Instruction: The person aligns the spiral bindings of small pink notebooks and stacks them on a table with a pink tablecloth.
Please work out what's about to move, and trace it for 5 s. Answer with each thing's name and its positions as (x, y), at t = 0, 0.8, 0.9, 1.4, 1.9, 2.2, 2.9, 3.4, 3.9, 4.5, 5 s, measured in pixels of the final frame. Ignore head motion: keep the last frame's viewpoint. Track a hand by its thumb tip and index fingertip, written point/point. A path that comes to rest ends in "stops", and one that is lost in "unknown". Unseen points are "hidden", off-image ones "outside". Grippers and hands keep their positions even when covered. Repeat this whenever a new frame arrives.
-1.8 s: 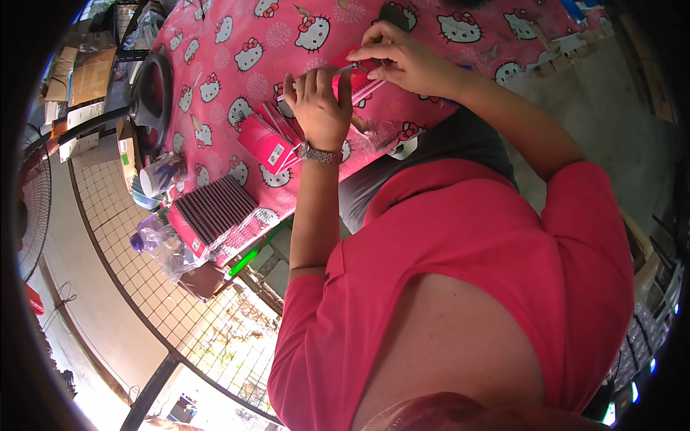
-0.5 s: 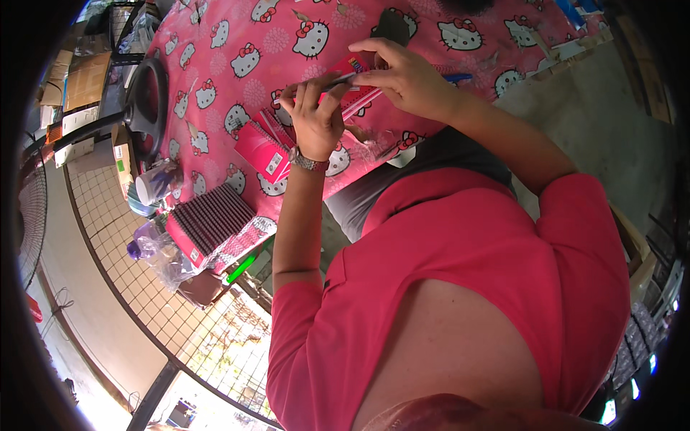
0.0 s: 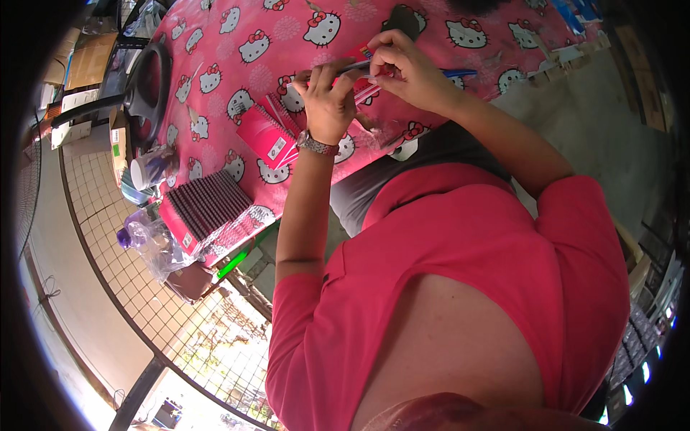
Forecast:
dark flat stone: (401, 20) (401, 20) (401, 20) (396, 34) (380, 51) (378, 46) (347, 59) (408, 25) stops
blue-handled pliers: (455, 77) (455, 77) (455, 77) (455, 77) (455, 77) (455, 77) (455, 77) (438, 93) (371, 101) (448, 73) (448, 73)
small pink notebook: (343, 72) (352, 70) (357, 69) (346, 71) (346, 80) (344, 81) (344, 83) (349, 69) (353, 66) (261, 134) (263, 132)
small pink notebook: hidden hidden hidden hidden hidden hidden (368, 77) (368, 77) (368, 77) (368, 77) (370, 58)
left hand: (347, 80)/(359, 73) (359, 66)/(354, 57) (361, 70)/(356, 59) (361, 76)/(352, 64) (363, 82)/(339, 70) (363, 82)/(338, 68) (335, 82)/(316, 74) (316, 85)/(312, 82) (330, 94)/(326, 85) (264, 146)/(249, 148) (357, 97)/(365, 83)
right hand: (375, 79)/(377, 72) (379, 60)/(368, 52) (378, 66)/(369, 50) (393, 39)/(388, 24) (395, 56)/(358, 50) (400, 63)/(359, 57) (365, 64)/(335, 59) (436, 109)/(432, 80) (368, 122)/(358, 100) (436, 5)/(439, 0) (405, 17)/(398, 9)

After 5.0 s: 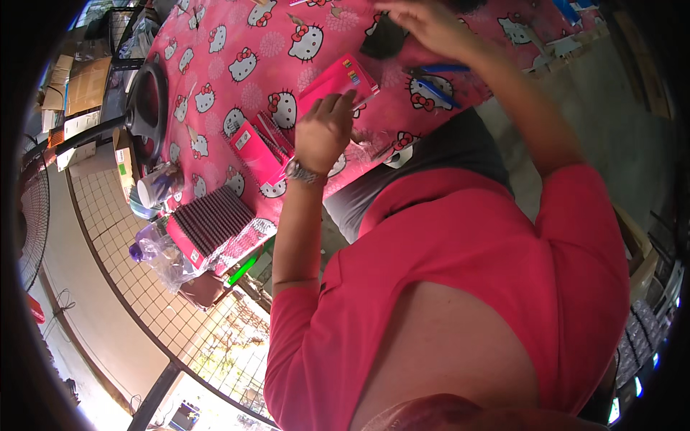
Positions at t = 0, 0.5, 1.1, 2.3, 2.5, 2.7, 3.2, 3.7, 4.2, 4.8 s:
dark flat stone: (384, 38) (384, 38) (384, 38) (348, 64) (350, 59) (337, 64) (366, 38) (384, 33) stops
blue-handled pliers: (433, 79) (433, 79) (433, 79) (433, 79) (433, 79) (433, 79) (433, 79) (408, 98) (322, 113) (424, 91)
small pink notebook: (336, 85) (330, 86) (330, 88) (329, 97) (325, 96) (327, 96) (332, 91) (325, 78) (328, 75) (245, 161)
left hand: (343, 110)/(350, 95) (332, 79)/(324, 70) (351, 86)/(342, 72) (347, 95)/(324, 83) (335, 93)/(311, 83) (329, 93)/(308, 84) (323, 86)/(307, 81) (309, 87)/(298, 81) (307, 99)/(302, 91) (222, 141)/(220, 138)
right hand: (386, 23)/(379, 14) (363, 64)/(351, 59) (359, 75)/(357, 63) (371, 75)/(336, 65) (364, 75)/(328, 67) (354, 76)/(324, 70) (373, 52)/(359, 35) (410, 110)/(401, 80) (341, 124)/(323, 94) (419, 76)/(418, 60)

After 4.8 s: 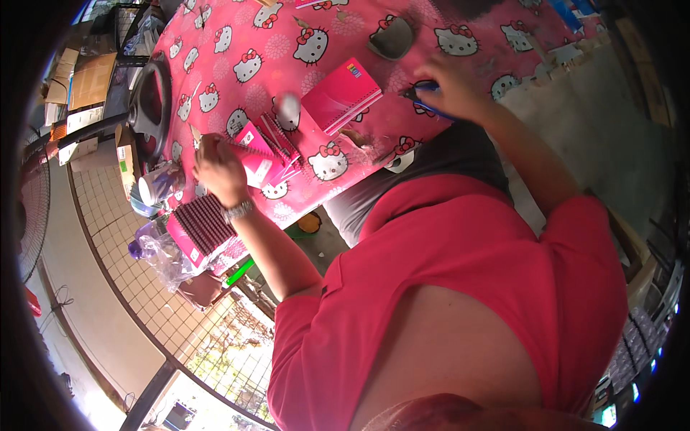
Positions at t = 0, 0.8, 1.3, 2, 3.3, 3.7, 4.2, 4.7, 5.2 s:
dark flat stone: (391, 38) (391, 38) (391, 38) (391, 38) (365, 67) (356, 65) (336, 69) (375, 39) (375, 39)
blue-handled pliers: (426, 97) (427, 101) (427, 101) (427, 101) (427, 101) (427, 101) (427, 101) (427, 101) (331, 118)
small pink notebook: (341, 96) (336, 96) (329, 94) (332, 92) (333, 101) (329, 98) (331, 96) (318, 87) (320, 87)
left hand: (225, 143)/(223, 140) (326, 101)/(329, 87) (332, 83)/(324, 75) (346, 85)/(342, 76) (354, 99)/(333, 84) (349, 97)/(326, 81) (325, 92)/(309, 85) (301, 97)/(297, 95) (305, 91)/(294, 88)
right hand: (421, 82)/(420, 66) (385, 31)/(375, 26) (358, 73)/(352, 66) (372, 81)/(357, 72) (384, 80)/(352, 74) (378, 78)/(347, 72) (351, 73)/(319, 72) (413, 79)/(411, 49) (350, 130)/(334, 95)

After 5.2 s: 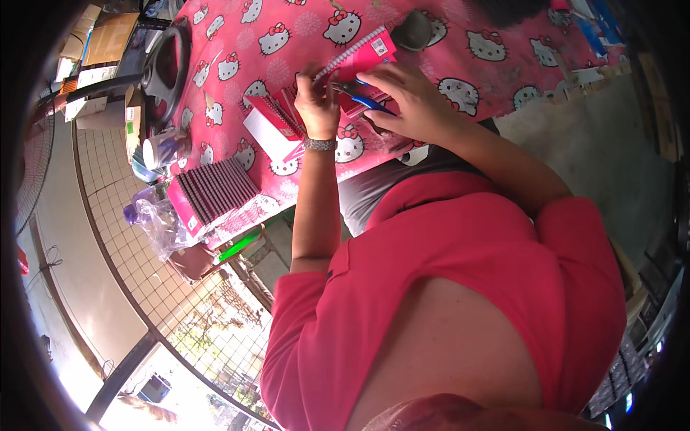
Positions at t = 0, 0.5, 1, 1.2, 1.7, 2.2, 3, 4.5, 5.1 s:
dark flat stone: (412, 31) (412, 31) (412, 31) (412, 31) (412, 31) (412, 31) (412, 31) (385, 54) (356, 55)
blue-handled pliers: (362, 96) (363, 110) (450, 88) (456, 95) stops
small pink notebook: (358, 62) (355, 62) (266, 127) stops
small pink notebook: (373, 83) (373, 83) (373, 83) (373, 83) (371, 77) (368, 75) (368, 73) (359, 81) (355, 82)
left hand: (330, 72)/(320, 67) (323, 81)/(318, 74) (258, 150)/(252, 154) (265, 138)/(257, 140) (371, 101)/(372, 90) (363, 74)/(354, 64) (371, 76)/(365, 63) (368, 87)/(349, 74) (345, 83)/(327, 73)
right hand: (372, 115)/(362, 78) (349, 106)/(343, 93) (447, 89)/(448, 72) (460, 16)/(461, 13) (452, 0)/outside (404, 58)/(391, 50) (404, 74)/(393, 61) (391, 75)/(363, 63) (363, 70)/(336, 64)

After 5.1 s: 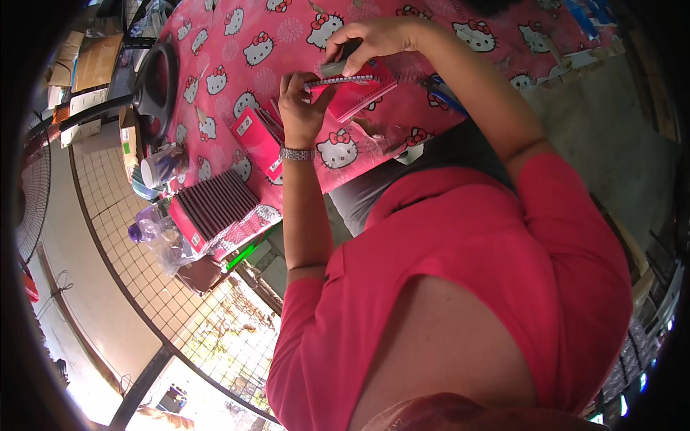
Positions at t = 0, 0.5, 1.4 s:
dark flat stone: (340, 60) (366, 30) (400, 24)
blue-handled pliers: (445, 94) (445, 94) (334, 102)
small pink notebook: (340, 89) (340, 81) (343, 61)
left hand: (335, 85)/(315, 77) (320, 81)/(307, 76) (315, 89)/(307, 84)
right hand: (349, 73)/(323, 69) (371, 48)/(356, 31) (344, 112)/(330, 83)

